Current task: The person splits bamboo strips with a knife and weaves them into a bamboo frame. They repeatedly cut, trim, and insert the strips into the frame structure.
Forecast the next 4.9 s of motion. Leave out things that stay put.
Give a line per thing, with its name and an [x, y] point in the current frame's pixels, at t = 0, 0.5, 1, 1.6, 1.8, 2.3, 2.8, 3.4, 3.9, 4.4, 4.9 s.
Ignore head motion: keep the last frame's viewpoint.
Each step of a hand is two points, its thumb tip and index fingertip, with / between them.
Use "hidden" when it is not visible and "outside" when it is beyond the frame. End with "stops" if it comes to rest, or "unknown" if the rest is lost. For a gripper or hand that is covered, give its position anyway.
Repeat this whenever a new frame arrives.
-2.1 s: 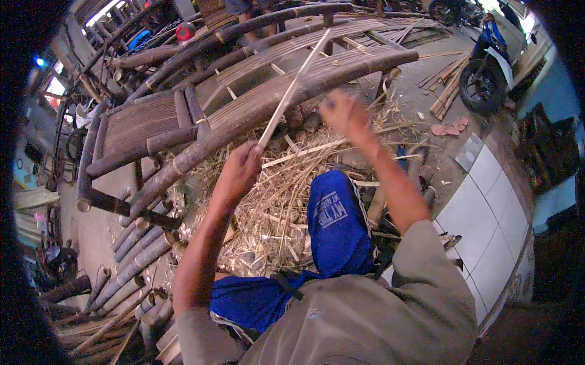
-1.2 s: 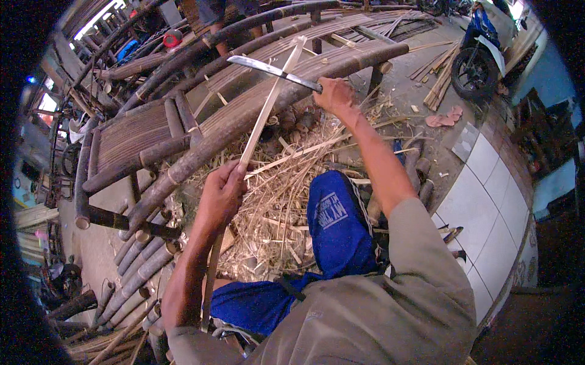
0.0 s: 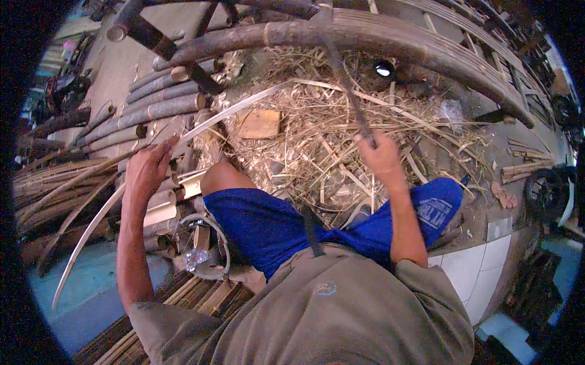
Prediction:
long thin bamboo strip: [187, 137] [187, 159] [185, 155] [187, 155] [188, 154] [100, 10] [267, 1] [394, 53] [396, 63] [410, 76] [434, 62]
long knife with dark handle: [350, 94] [291, 129] [276, 127] [268, 121] [275, 125] [292, 105] [307, 124] stops
left hand: [170, 152]/[173, 138] [174, 171]/[175, 159] [172, 164]/[173, 155] [172, 169]/[172, 164] [170, 168]/[170, 155] [101, 38]/[107, 30] [86, 26]/[117, 0] [298, 62]/[320, 65] [291, 83]/[325, 89] [336, 56]/[326, 32] [383, 48]/[384, 38]
right hand: [358, 139]/[367, 143] [293, 143]/[302, 145] [278, 138]/[286, 138] [277, 139]/[285, 137] [285, 146]/[292, 137] [285, 127]/[290, 126] [374, 34]/[337, 44] [446, 48]/[428, 44] [446, 53]/[441, 51] [479, 73]/[473, 70] [483, 72]/[482, 69]

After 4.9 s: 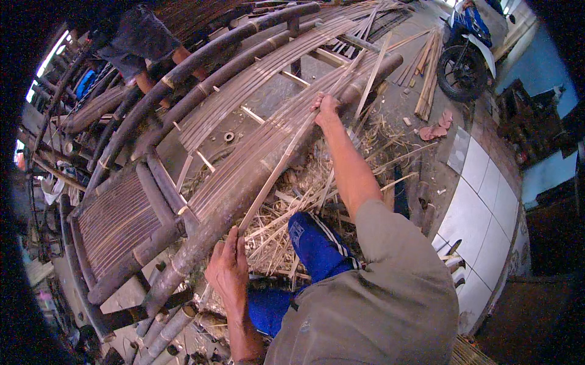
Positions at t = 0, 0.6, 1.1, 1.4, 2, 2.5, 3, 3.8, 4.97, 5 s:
long thin bamboo strip: [279, 170] [274, 136] [269, 108] [269, 118] [256, 125] [246, 132] [254, 136] [259, 127] [276, 107] [276, 109]
left hand: [240, 241]/[233, 230] [219, 202]/[214, 190] [204, 169]/[199, 164] [217, 169]/[201, 172] [223, 164]/[210, 175] [229, 158]/[218, 174] [245, 164]/[230, 153] [218, 156]/[211, 148] [228, 164]/[216, 165] [228, 167]/[215, 168]
right hand: [322, 94]/[318, 95] [322, 85]/[319, 82] [291, 87]/[297, 85] [266, 126]/[271, 112] [272, 116]/[280, 100] [277, 109]/[280, 93] [268, 128]/[274, 112] [277, 120]/[284, 107] [281, 113]/[288, 109] [282, 112]/[290, 109]

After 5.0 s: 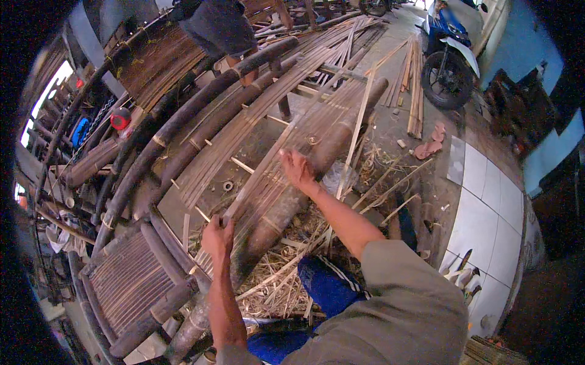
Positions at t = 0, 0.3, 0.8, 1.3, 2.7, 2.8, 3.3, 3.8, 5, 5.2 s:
long thin bamboo strip: [272, 155] [274, 148] [259, 200] [248, 276] [302, 283] [301, 286] [284, 309] outside outside outside
long knife with dark handle: [272, 322] [272, 322] [272, 322] [272, 322] [272, 322] [272, 322] [272, 322] [276, 318] [278, 324] [269, 343]
left hand: [233, 219]/[220, 221] [220, 267]/[207, 265] [194, 352]/[181, 352] [220, 348]/[224, 332] outside/[229, 362] outside/[231, 364] outside outside unknown
right hand: [279, 157]/[287, 151] [318, 127]/[298, 131] [271, 187]/[264, 191] [257, 271]/[249, 269] [341, 298]/[332, 293] [338, 296]/[332, 292] [313, 291]/[306, 290] [300, 324]/[302, 317] [288, 331]/[296, 333] [296, 354]/[300, 352]

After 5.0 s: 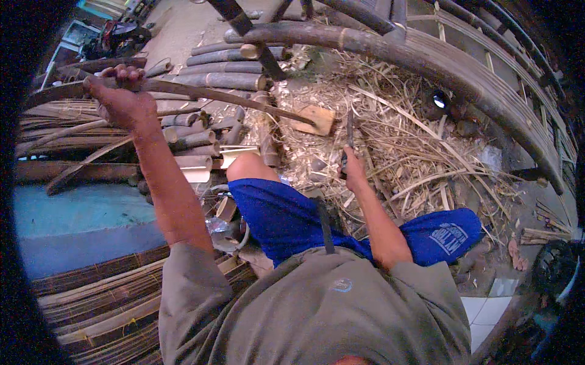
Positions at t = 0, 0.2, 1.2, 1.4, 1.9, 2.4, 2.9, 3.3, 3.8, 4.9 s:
long thin bamboo strip: [160, 86] [152, 91] [192, 108] [190, 112] [189, 109] [189, 104] [193, 107] [186, 109] [180, 115] [177, 125]
long knife with dark handle: [349, 135] [335, 127] [235, 103] [208, 108] [234, 141] [274, 119] [281, 128] [290, 127] [300, 139] [220, 116]
left hand: [84, 83]/[112, 74] [83, 84]/[112, 76] [85, 111]/[132, 98] [80, 122]/[127, 104] [80, 111]/[113, 105] [81, 102]/[110, 99] [83, 104]/[103, 102] [81, 106]/[96, 107] [80, 114]/[95, 111] [81, 137]/[122, 129]
right hand: [344, 149]/[343, 159] [331, 161]/[333, 166] [252, 150]/[262, 136] [257, 155]/[265, 144] [256, 156]/[268, 147] [278, 141]/[286, 133] [293, 149]/[303, 149] [299, 152]/[307, 146] [316, 158]/[323, 157] [246, 157]/[259, 149]

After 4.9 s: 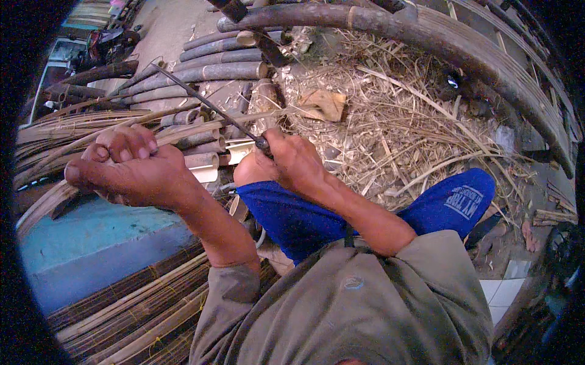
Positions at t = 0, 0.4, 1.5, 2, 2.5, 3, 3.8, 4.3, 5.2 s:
long thin bamboo strip: [174, 137] [179, 128] [191, 127] [193, 125] [185, 134] [264, 135] [322, 111] [93, 71] [190, 97]
long knife with dark handle: [222, 113] [261, 120] [283, 107] [303, 122] [329, 118] [312, 93] [377, 52] [341, 87] [206, 87]
left hand: [61, 179]/[109, 153] [62, 174]/[101, 154] [67, 149]/[90, 157] [70, 146]/[89, 154] [78, 168]/[96, 164] [130, 163]/[138, 164] [278, 118]/[270, 106] unknown
right hand: [257, 156]/[271, 145] [276, 145]/[288, 141] [294, 130]/[302, 129] [314, 137]/[321, 135] [340, 145]/[347, 146] [317, 141]/[321, 150] [371, 88]/[355, 100] [353, 140]/[361, 139] [251, 141]/[262, 125]

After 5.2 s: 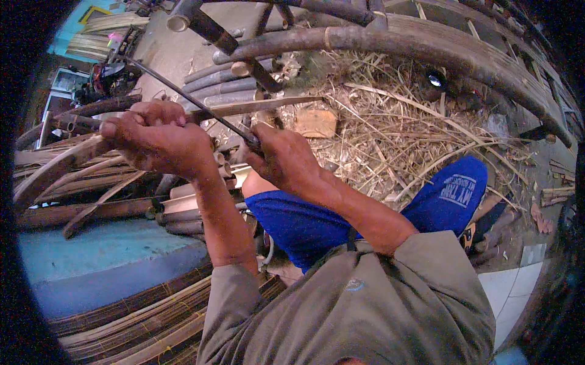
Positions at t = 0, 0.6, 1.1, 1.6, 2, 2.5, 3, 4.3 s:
long thin bamboo strip: [197, 116] [199, 109] [185, 123] [182, 143] [182, 148] [187, 152] [190, 153] [166, 137]
long knife with dark handle: [208, 110] [279, 111] [275, 112] [200, 145] [257, 123] [287, 131] [321, 132] [205, 117]
left hand: [109, 117]/[139, 119] [99, 123]/[142, 124] [58, 171]/[86, 153] [61, 162]/[89, 157] [68, 172]/[82, 178] [70, 177]/[80, 175] [66, 184]/[81, 172] [78, 184]/[122, 161]
right hand: [250, 154]/[258, 140] [283, 130]/[296, 130] [279, 134]/[291, 132] [256, 166]/[269, 159] [275, 151]/[283, 146] [293, 149]/[300, 147] [329, 153]/[337, 152] [238, 154]/[248, 143]

